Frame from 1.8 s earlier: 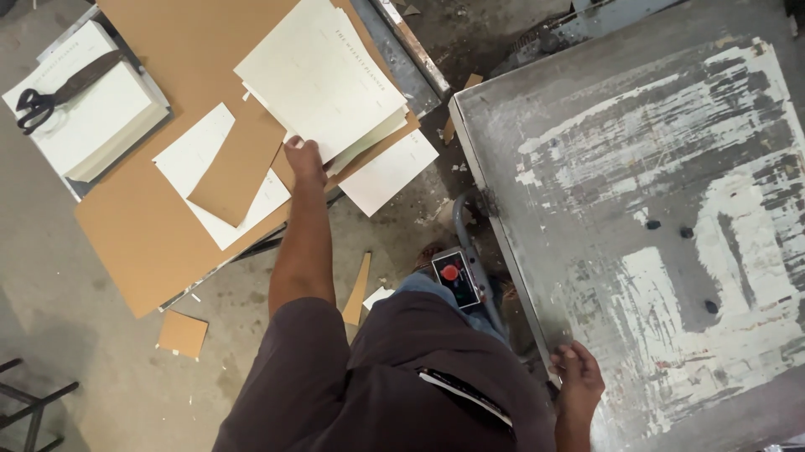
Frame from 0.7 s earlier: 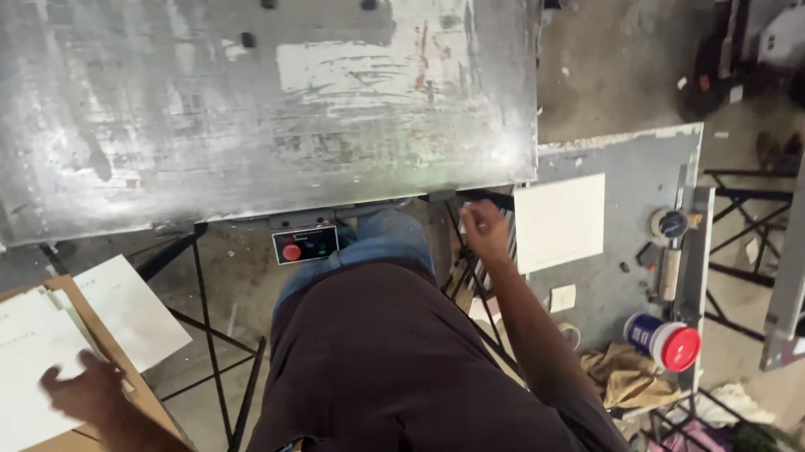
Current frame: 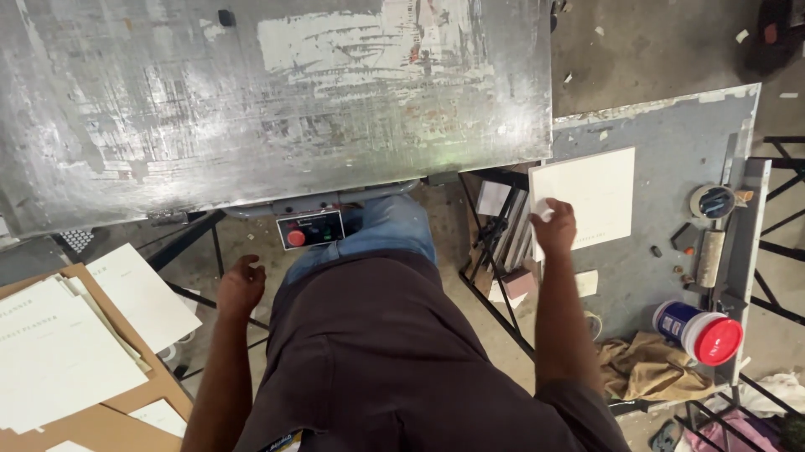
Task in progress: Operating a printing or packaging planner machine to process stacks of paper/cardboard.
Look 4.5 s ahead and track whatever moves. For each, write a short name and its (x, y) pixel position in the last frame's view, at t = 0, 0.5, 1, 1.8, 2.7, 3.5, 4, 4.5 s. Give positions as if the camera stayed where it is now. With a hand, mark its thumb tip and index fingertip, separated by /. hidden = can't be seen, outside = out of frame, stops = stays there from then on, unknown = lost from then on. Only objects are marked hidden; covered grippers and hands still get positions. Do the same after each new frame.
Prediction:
white weekly planner sheets: (585, 201) (587, 201) (587, 209) (300, 166) (290, 130) (324, 144) (308, 149) (289, 156)
left hand: (262, 267)/(255, 257) (257, 279)/(252, 269) (259, 273)/(256, 263) (304, 200)/(327, 207) (241, 150)/(220, 128) (254, 154)/(251, 137) (254, 156)/(253, 145) (235, 148)/(232, 130)
right hand: (531, 215)/(547, 200) (542, 220)/(553, 208) (558, 219)/(563, 219) (370, 223)/(362, 218) (391, 159)/(389, 145) (396, 136)/(404, 113) (392, 141)/(395, 110) (400, 136)/(394, 119)

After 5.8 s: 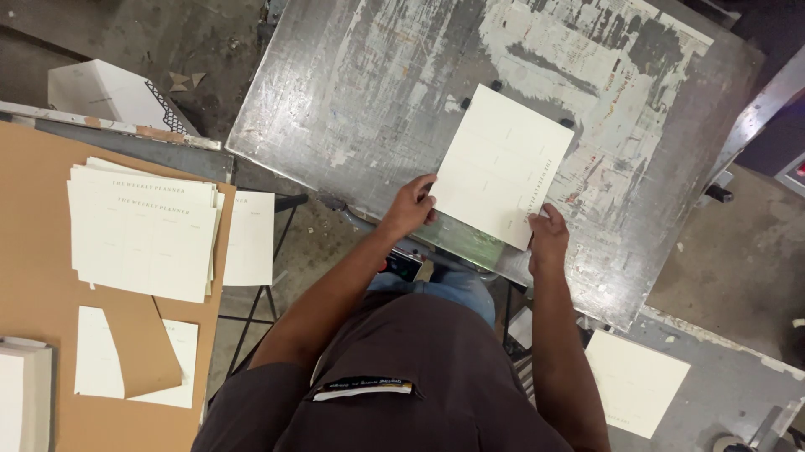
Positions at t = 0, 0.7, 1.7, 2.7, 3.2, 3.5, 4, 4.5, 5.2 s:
white weekly planner sheets: (501, 166) (500, 166) (499, 167) (497, 166) (500, 168) (507, 161) (504, 161) (517, 143) hidden
left hand: (434, 199)/(436, 177) (431, 211)/(432, 176) (430, 211)/(431, 178) (428, 212)/(429, 180) (412, 245)/(418, 232) (414, 285)/(421, 279) (413, 292)/(415, 282) (408, 293)/(410, 287) (347, 264)/(348, 256)
right hand: (533, 216)/(542, 205) (534, 195)/(544, 184) (545, 167)/(555, 157) (537, 168)/(562, 157) (541, 166)/(571, 153) (527, 176)/(559, 159) (518, 173)/(554, 161) (531, 139)/(562, 120) (506, 256)/(509, 245)

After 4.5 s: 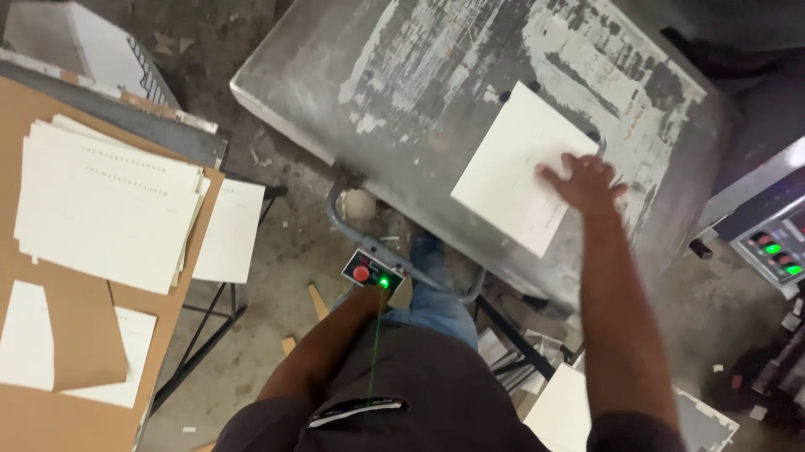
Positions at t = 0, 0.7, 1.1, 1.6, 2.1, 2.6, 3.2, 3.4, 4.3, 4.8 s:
white weekly planner sheets: (523, 167) hidden hidden hidden (527, 175) (506, 188) (489, 214) (456, 218) (101, 210) (149, 221)
left hand: (384, 302)/(386, 295) (324, 263)/(325, 254) (330, 262)/(328, 261) (410, 239)/(414, 230) (448, 207)/(444, 183) (443, 210)/(433, 192) (430, 217)/(419, 214) (407, 225)/(406, 217) (141, 276)/(140, 272) (154, 262)/(146, 279)
right hand: (540, 166)/(571, 151) (496, 281)/(500, 270) (493, 340)/(498, 340) (520, 273)/(526, 258) (564, 257)/(563, 248) (528, 250)/(516, 254) (507, 280)/(504, 276) (486, 282)/(484, 278) (480, 282)/(481, 273) (568, 353)/(574, 354)

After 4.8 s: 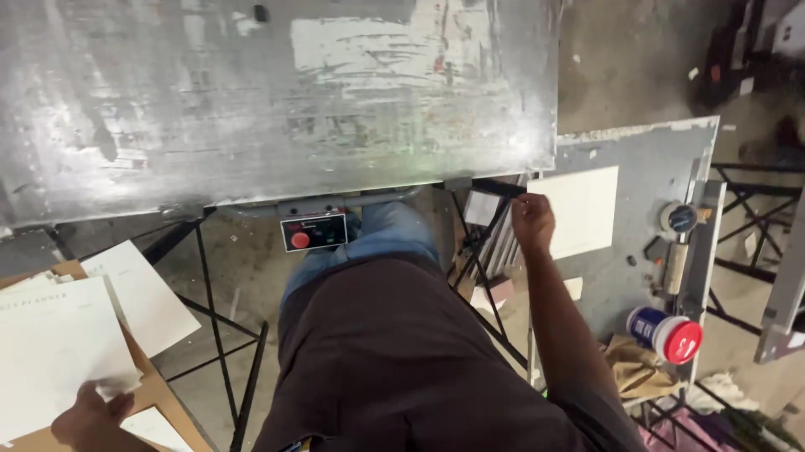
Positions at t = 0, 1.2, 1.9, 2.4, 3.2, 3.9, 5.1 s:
white weekly planner sheets: (53, 358) (1, 367) stops
white weekly planner sheets: (575, 211) (570, 212) (312, 183) (324, 172) (341, 162) (338, 170) (322, 119)
left hand: (92, 385)/(102, 401) (252, 272)/(250, 260) (343, 206)/(353, 211) (347, 220)/(356, 224) (277, 151)/(272, 128) (282, 158)/(281, 141) (296, 172)/(303, 168)
right hand: (510, 202)/(515, 199) (567, 219)/(568, 218) (385, 226)/(377, 218) (405, 187)/(402, 169) (423, 146)/(429, 116) (441, 144)/(443, 117) (404, 150)/(397, 141)

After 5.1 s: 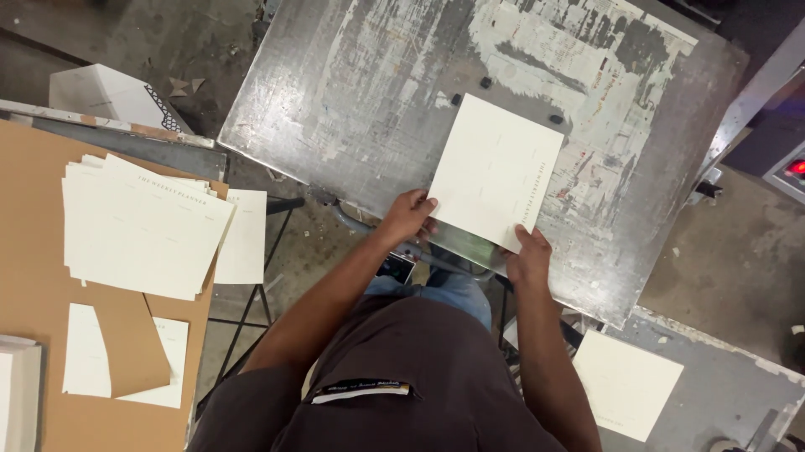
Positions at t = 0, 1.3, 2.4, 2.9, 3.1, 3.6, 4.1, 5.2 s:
white weekly planner sheets: (496, 172) (489, 165) (493, 167) (493, 166) (523, 123) hidden hidden (495, 161)
left hand: (434, 201)/(436, 201) (421, 209)/(420, 177) (405, 306)/(403, 289) (401, 291)/(400, 282) (389, 286)/(389, 278) (349, 277)/(349, 270) (350, 268)/(350, 264) (428, 201)/(423, 182)
right hand: (520, 227)/(516, 218) (523, 198)/(531, 195) (515, 198)/(525, 189) (515, 175)/(533, 174) (547, 126)/(566, 122) (549, 152)/(553, 140) (500, 325)/(502, 325) (542, 226)/(546, 218)

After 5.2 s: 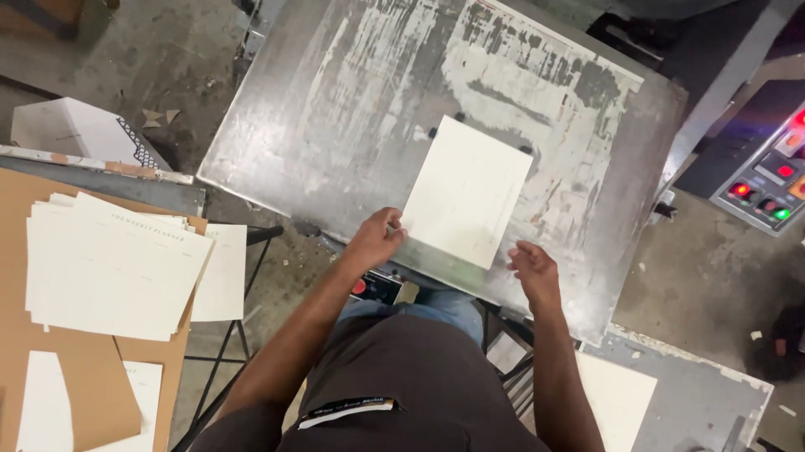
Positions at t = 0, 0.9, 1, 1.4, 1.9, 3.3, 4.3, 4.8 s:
white weekly planner sheets: (467, 191) (463, 190) (463, 191) (460, 212) (366, 232) (147, 273) (164, 279) (164, 279)
white weekly planner sheets: (615, 402) (615, 402) (615, 402) (615, 402) (615, 402) (615, 402) (624, 364) (620, 368)
left hand: (404, 231)/(399, 213) (406, 223)/(397, 213) (405, 223)/(398, 213) (399, 232)/(389, 229) (332, 260)/(337, 253) (152, 311)/(137, 303) (306, 298)/(306, 289) (309, 302)/(308, 292)
right hand: (516, 251)/(519, 243) (497, 245)/(497, 253) (498, 244)/(496, 248) (489, 272)/(487, 266) (454, 293)/(450, 284) (524, 336)/(528, 336) (575, 365)/(589, 356) (570, 369)/(586, 361)

